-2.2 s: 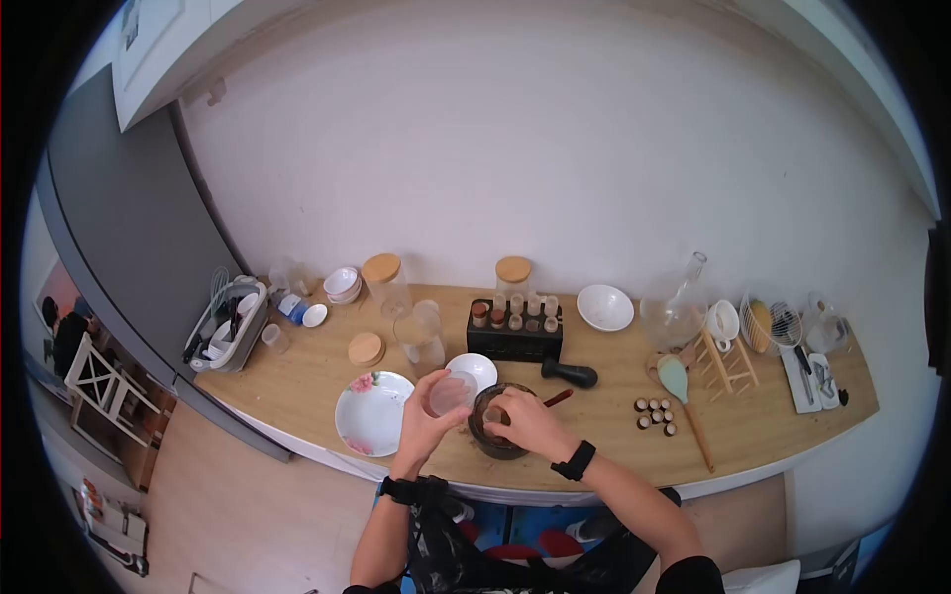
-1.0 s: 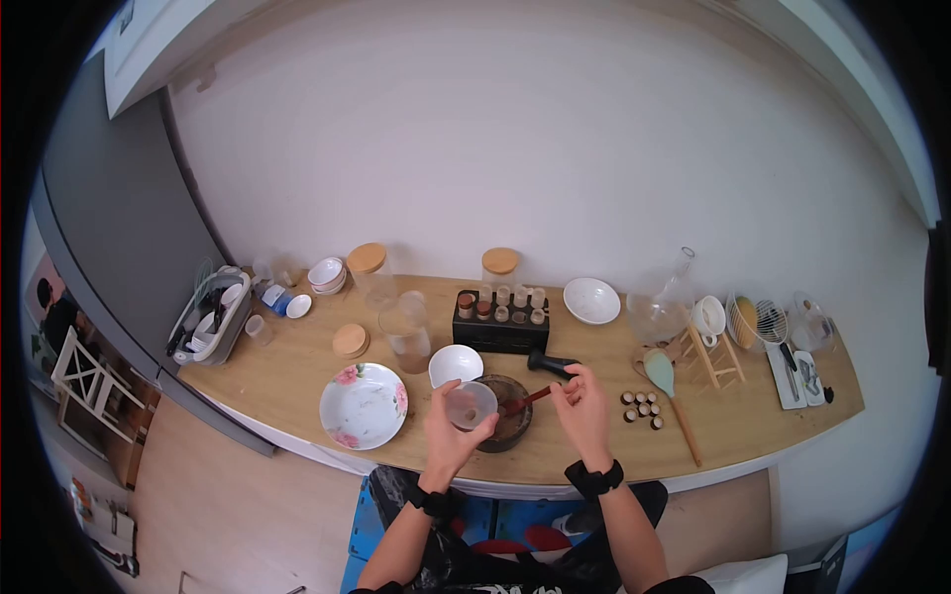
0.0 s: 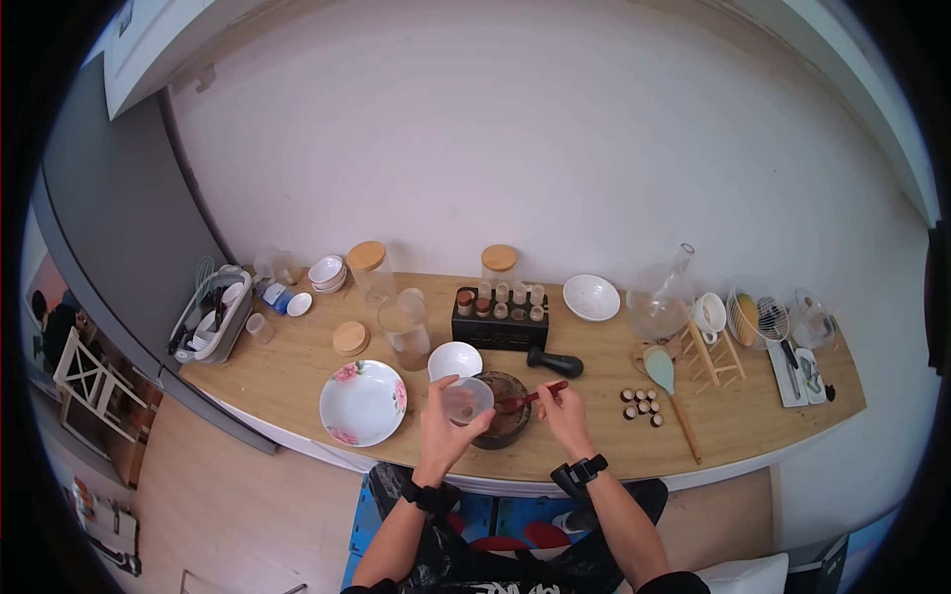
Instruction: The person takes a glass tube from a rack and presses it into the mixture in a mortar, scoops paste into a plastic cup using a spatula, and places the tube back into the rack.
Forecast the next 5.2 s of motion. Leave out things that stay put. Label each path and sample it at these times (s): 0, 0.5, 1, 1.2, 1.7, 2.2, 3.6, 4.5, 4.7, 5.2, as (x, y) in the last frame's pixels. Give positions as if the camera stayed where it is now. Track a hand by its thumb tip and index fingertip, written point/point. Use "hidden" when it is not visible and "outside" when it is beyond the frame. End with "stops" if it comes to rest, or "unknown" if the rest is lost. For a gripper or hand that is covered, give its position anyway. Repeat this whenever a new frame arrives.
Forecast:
red spatula: (533, 396) (559, 377) (537, 379) (535, 380) (530, 394) (536, 403) (522, 385) (529, 413) (517, 412) (522, 405)
right hand: (540, 387)/(538, 391) (584, 368)/(574, 371) (559, 375)/(551, 373) (555, 382)/(546, 376) (538, 399)/(539, 395) (539, 393)/(538, 402) (539, 382)/(532, 379) (525, 412)/(525, 412) (517, 414)/(520, 409) (525, 401)/(530, 397)

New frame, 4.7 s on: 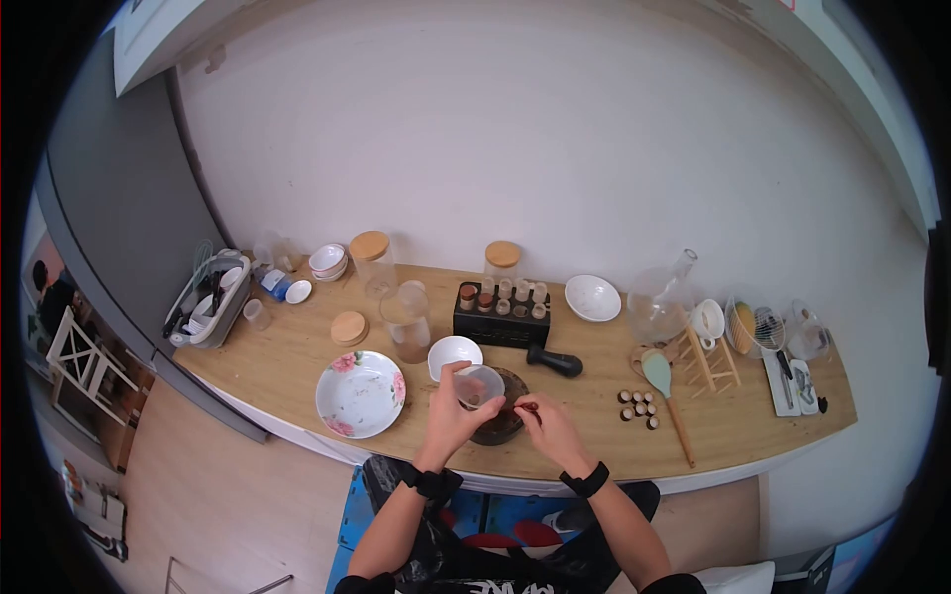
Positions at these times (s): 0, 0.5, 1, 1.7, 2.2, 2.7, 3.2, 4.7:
red spatula: (519, 408) (522, 401) (541, 393) (537, 369) (530, 367) (530, 364) (534, 388) (535, 369)
right hand: (519, 410)/(521, 405) (527, 397)/(531, 394) (561, 383)/(555, 388) (566, 358)/(555, 360) (555, 363)/(547, 362) (547, 377)/(538, 370) (537, 394)/(537, 389) (564, 367)/(553, 365)

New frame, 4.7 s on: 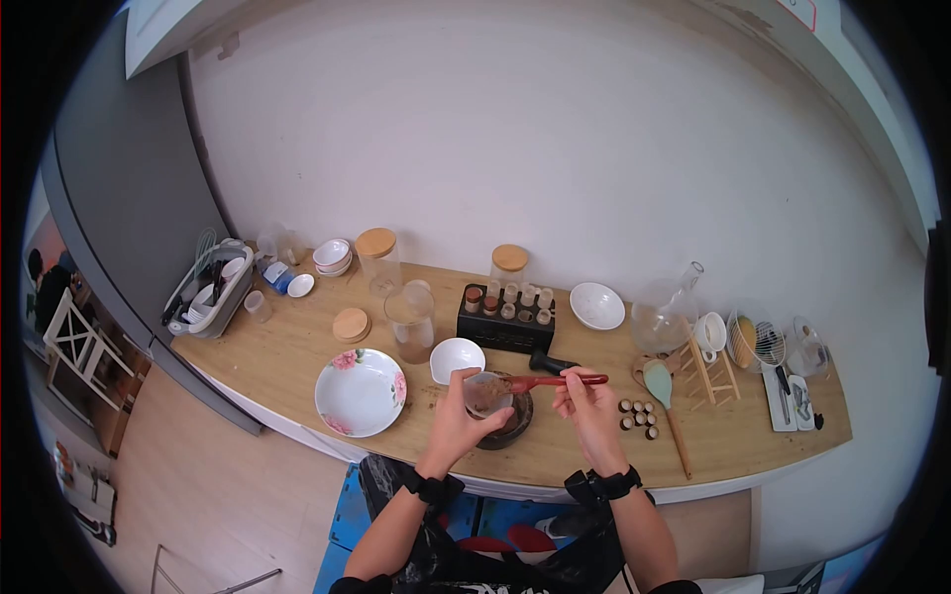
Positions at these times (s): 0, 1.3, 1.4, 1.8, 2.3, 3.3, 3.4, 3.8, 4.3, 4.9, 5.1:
clear plastic funnel cup: (486, 394) (489, 387) (490, 385) (490, 383) (490, 387) (476, 394) (474, 390) (460, 387) (391, 377) (362, 388) (365, 388)
red spatula: (553, 380) (553, 365) (558, 371) (534, 402) (524, 405) stops
glass tube: hidden hidden hidden hidden hidden (520, 410) (521, 410) (523, 409) (517, 404) (506, 388) (509, 378)
left hand: (511, 413)/(475, 371) (504, 404)/(479, 368) (504, 401)/(479, 365) (502, 400)/(480, 361) (503, 405)/(483, 364) (492, 410)/(467, 375) (490, 403)/(463, 372) (470, 382)/(456, 375) (411, 381)/(386, 365) (378, 406)/(348, 377) (378, 411)/(349, 378)
right hand: (572, 375)/(560, 373) (580, 366)/(569, 362) (585, 371)/(575, 367) (545, 396)/(544, 398) (509, 435)/(520, 425) (510, 411)/(520, 399) (512, 410)/(523, 398) (518, 408)/(526, 398) (515, 408)/(523, 394) (497, 384)/(509, 385) (507, 374)/(512, 375)

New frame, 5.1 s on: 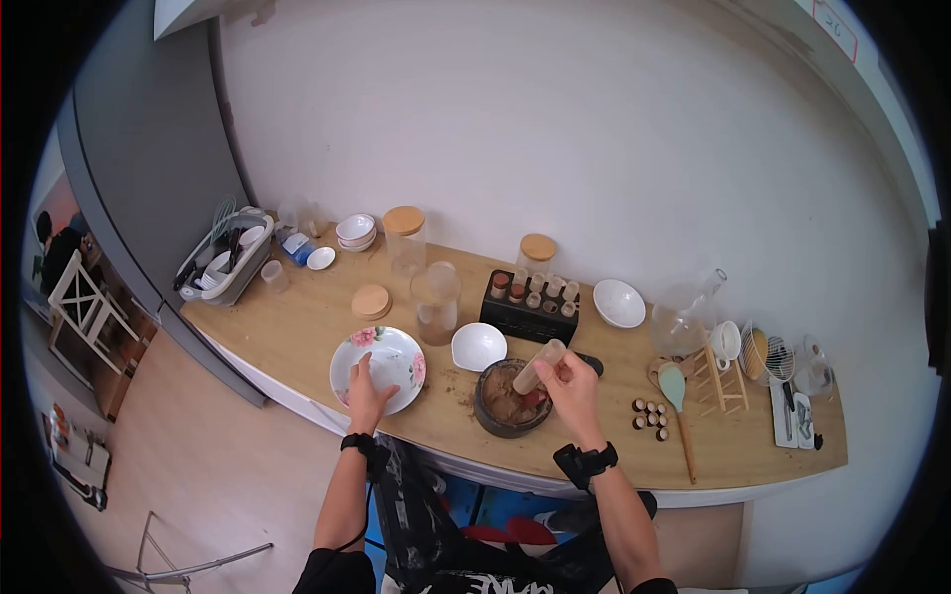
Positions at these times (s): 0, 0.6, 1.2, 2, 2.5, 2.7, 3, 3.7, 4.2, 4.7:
glass tube: (538, 367) (542, 361) (533, 360) (452, 327) (411, 291) (395, 247) (423, 276) (431, 274) stops
left hand: (394, 391)/(367, 356) (395, 389)/(359, 351) (508, 369)/(523, 349) (439, 341)/(461, 329) (386, 298)/(396, 292) (371, 255)/(372, 249) (421, 274)/(406, 256) (439, 278)/(424, 254) (439, 267)/(424, 249) (440, 276)/(424, 255)
right hand: (537, 362)/(540, 363) (542, 355)/(543, 351) (534, 363)/(539, 335) (597, 419)/(594, 416) (588, 423)/(587, 423) (586, 427)/(585, 428) stops

